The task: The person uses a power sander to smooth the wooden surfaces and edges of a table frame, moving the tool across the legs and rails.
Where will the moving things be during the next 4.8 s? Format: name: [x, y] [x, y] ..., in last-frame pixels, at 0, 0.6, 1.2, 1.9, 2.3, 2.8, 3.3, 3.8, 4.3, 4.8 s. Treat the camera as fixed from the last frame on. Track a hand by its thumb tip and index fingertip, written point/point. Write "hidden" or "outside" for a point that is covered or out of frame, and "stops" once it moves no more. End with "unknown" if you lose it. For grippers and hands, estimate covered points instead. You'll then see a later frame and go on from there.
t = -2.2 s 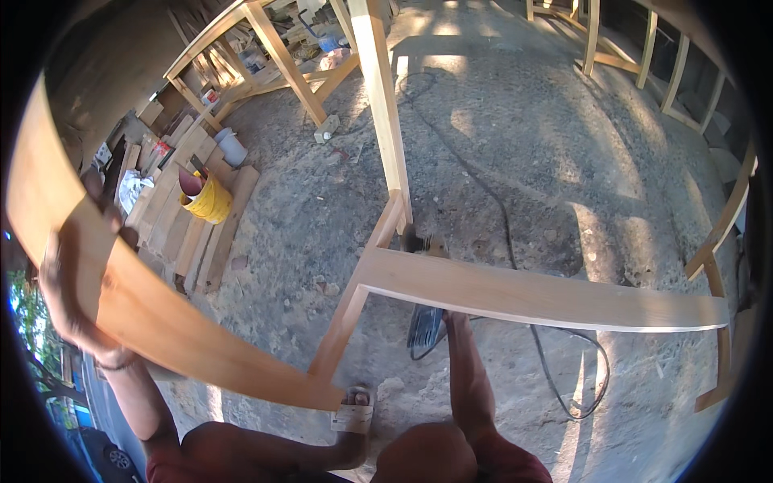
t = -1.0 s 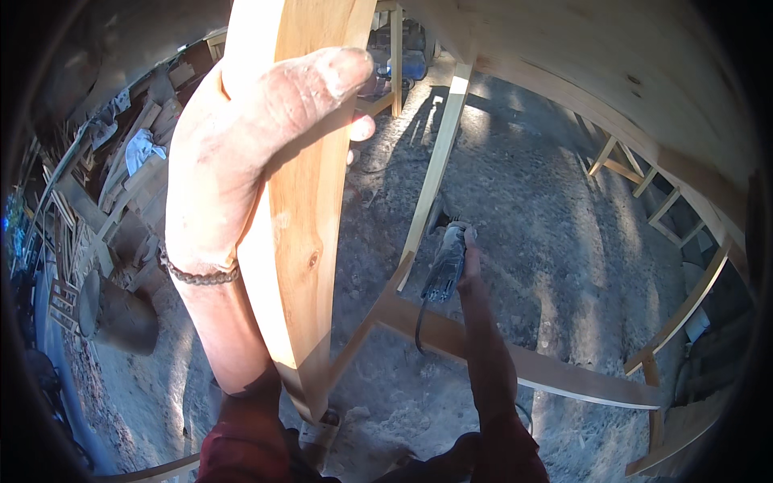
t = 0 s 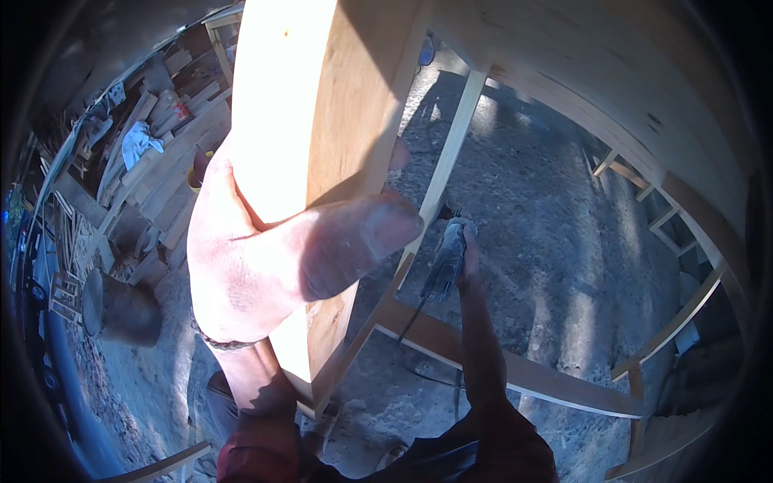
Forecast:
blue and grey corded disc sander: [449, 254] [495, 163] [502, 144] [484, 180] [501, 147] [462, 219] [468, 197] [491, 160] [470, 207] [475, 195]
left hand: [419, 223]/[382, 99] [420, 214]/[379, 81] [441, 194]/[405, 44] [417, 194]/[384, 47] [441, 179]/[397, 19] [396, 127]/[363, 73] [369, 139]/[335, 72] [372, 144]/[321, 80] [363, 163]/[341, 85] [358, 167]/[348, 93]
right hand: [471, 223]/[453, 223] [512, 132]/[493, 133] [525, 110]/[503, 113] [505, 148]/[486, 151] [522, 113]/[499, 117] [477, 191]/[461, 194] [485, 170]/[471, 173] [509, 128]/[491, 131] [489, 176]/[473, 178] [490, 166]/[477, 168]

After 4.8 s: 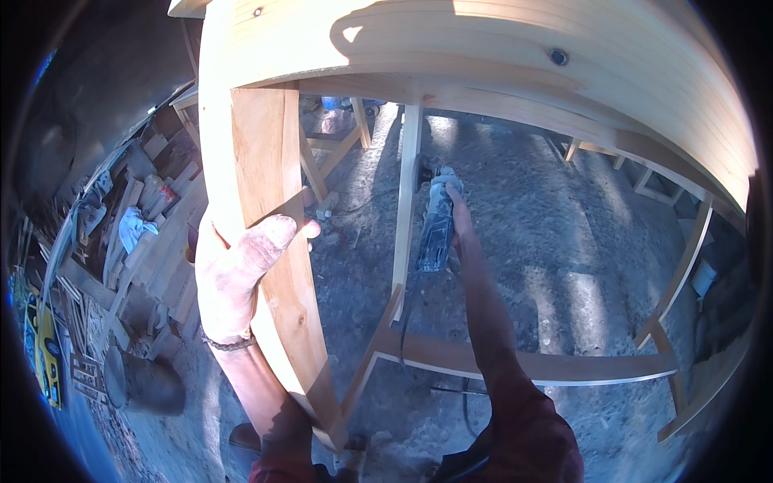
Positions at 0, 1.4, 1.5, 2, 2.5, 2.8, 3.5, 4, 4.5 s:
blue and grey corded disc sander: [437, 217] [404, 409] [407, 398] [401, 414] [411, 390] [406, 401] [447, 320] [463, 299] [458, 305]
left hand: [277, 226]/[269, 176] [207, 254]/[268, 231] [207, 294]/[246, 247] [244, 354]/[197, 243] [248, 310]/[212, 203] [206, 325]/[226, 242] [264, 306]/[216, 211] [281, 297]/[238, 217] [286, 285]/[237, 210]
right hand: [443, 187]/[434, 192] [372, 414]/[366, 367] [375, 403]/[372, 356] [369, 418]/[369, 372] [379, 396]/[383, 347] [375, 409]/[371, 355] [407, 313]/[420, 278] [418, 286]/[423, 257] [415, 293]/[420, 262]

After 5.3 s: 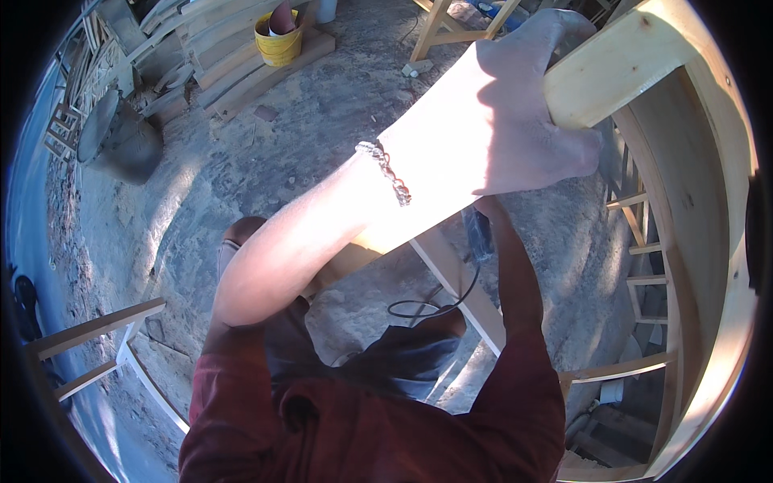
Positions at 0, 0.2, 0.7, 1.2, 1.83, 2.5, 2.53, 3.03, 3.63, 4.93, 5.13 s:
blue and grey corded disc sander: [477, 227] [476, 232] [455, 245] [430, 274] [472, 223] [449, 273] [454, 279] [476, 341] [310, 344] [310, 345] [336, 337]
left hand: [597, 165]/[604, 21] [601, 165]/[597, 26] [597, 150]/[597, 25] [588, 137]/[604, 37] [633, 170]/[651, 68] [585, 65]/[579, 45] [585, 62]/[579, 44] [589, 52]/[588, 52] [580, 56]/[586, 68] [570, 55]/[581, 80] [557, 56]/[572, 84]
right hand: [457, 190]/[473, 170] [458, 198]/[474, 178] [432, 218]/[453, 191] [403, 261]/[430, 218] [452, 194]/[474, 183] [432, 251]/[465, 226] [438, 256]/[471, 231] [475, 317]/[503, 307] [343, 329]/[337, 317] [341, 333]/[347, 315] [366, 331]/[378, 305]

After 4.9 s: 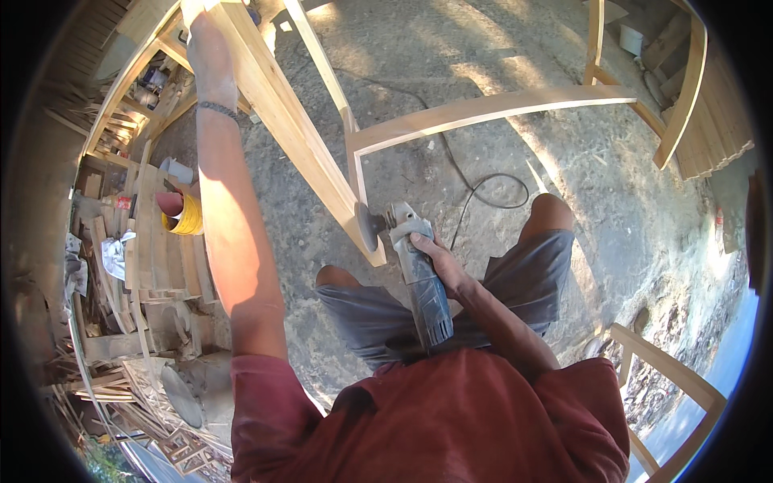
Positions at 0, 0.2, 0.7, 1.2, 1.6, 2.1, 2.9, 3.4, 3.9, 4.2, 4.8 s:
blue and grey corded disc sander: [419, 272] [404, 233] [375, 146] [379, 162] [360, 117] [347, 93] [350, 99] [366, 134] [359, 104] [355, 82] [418, 248]
left hand: [213, 2]/outside [209, 11]/outside [188, 38]/[231, 18] [189, 63]/[234, 38] [191, 75]/[233, 42] [191, 79]/[229, 46] [200, 65]/[236, 35] [197, 56]/[230, 35] [198, 43]/[235, 21] [197, 34]/[235, 14] outside
right hand: [413, 233]/[409, 226] [398, 196]/[394, 186] [366, 90]/[359, 90] [370, 112]/[364, 105] [339, 54]/[340, 51] [322, 24]/[328, 23] [323, 38]/[333, 26] [347, 89]/[350, 73] [340, 47]/[341, 48] [335, 22]/[335, 26] [414, 212]/[405, 209]

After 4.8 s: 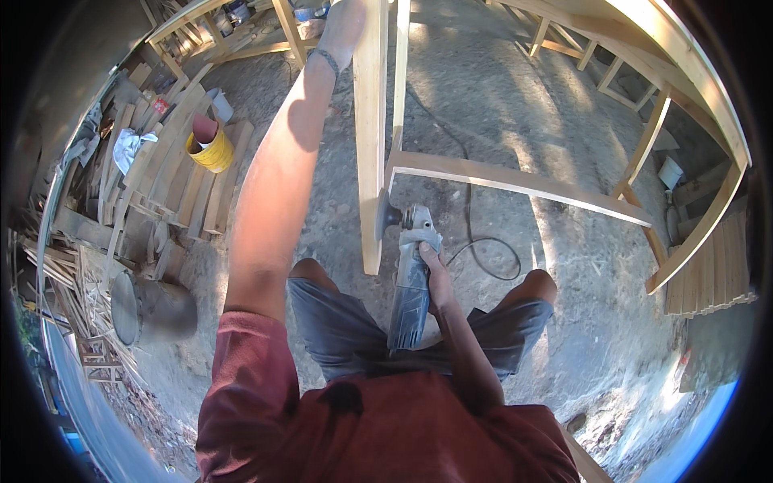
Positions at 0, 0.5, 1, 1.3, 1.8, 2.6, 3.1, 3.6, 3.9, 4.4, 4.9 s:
blue and grey corded disc sander: [413, 275] [408, 266] [423, 246] [398, 309] [373, 316] [422, 112] [384, 74] [377, 207] [361, 270] [380, 322] [421, 265]
left hand: outside outside outside outside outside outside outside outside outside outside [385, 7]/[422, 35]
right hand: [424, 243]/[415, 238] [420, 227]/[410, 224] [437, 206]/[414, 209] [414, 283]/[404, 278] [403, 289]/[387, 288] [428, 38]/[481, 59] outside [381, 179]/[434, 173] [365, 258]/[408, 255] [412, 314]/[398, 303] [419, 300]/[441, 261]

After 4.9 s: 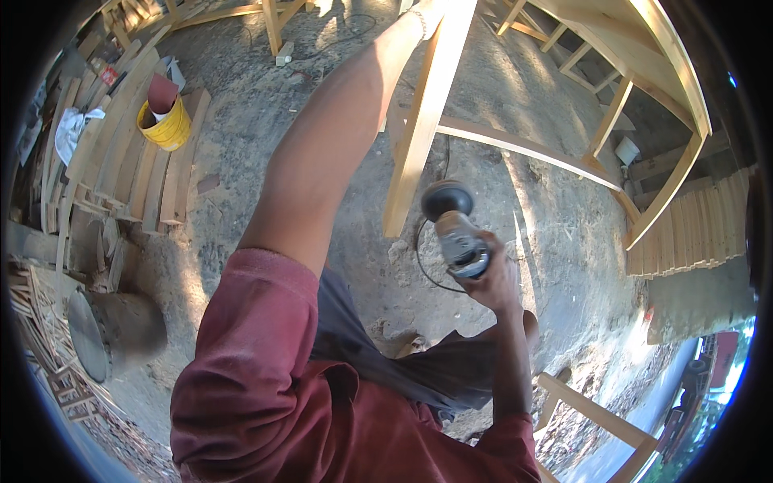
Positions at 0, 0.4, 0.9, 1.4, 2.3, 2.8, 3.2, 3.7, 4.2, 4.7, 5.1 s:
blue and grey corded disc sander: [458, 235] [439, 257] [440, 217] [440, 261] [459, 223] [521, 79] [466, 219] [486, 108] [490, 168] [586, 1] [547, 33]
left hand: outside/[481, 5] outside/[480, 7] outside/[480, 7] outside/[475, 7] outside/[461, 8] [443, 1]/[472, 27] outside/[463, 25] [434, 7]/[463, 35] [435, 15]/[469, 43] [428, 36]/[462, 73] [420, 38]/[458, 78]
right hand: [456, 273]/[483, 230] [434, 270]/[407, 240] [450, 243]/[448, 195] [435, 278]/[421, 244] [451, 245]/[440, 191] [518, 131]/[551, 68] [458, 242]/[454, 190] [496, 154]/[514, 81] [488, 194]/[492, 120] [574, 51]/outside [549, 91]/[581, 0]

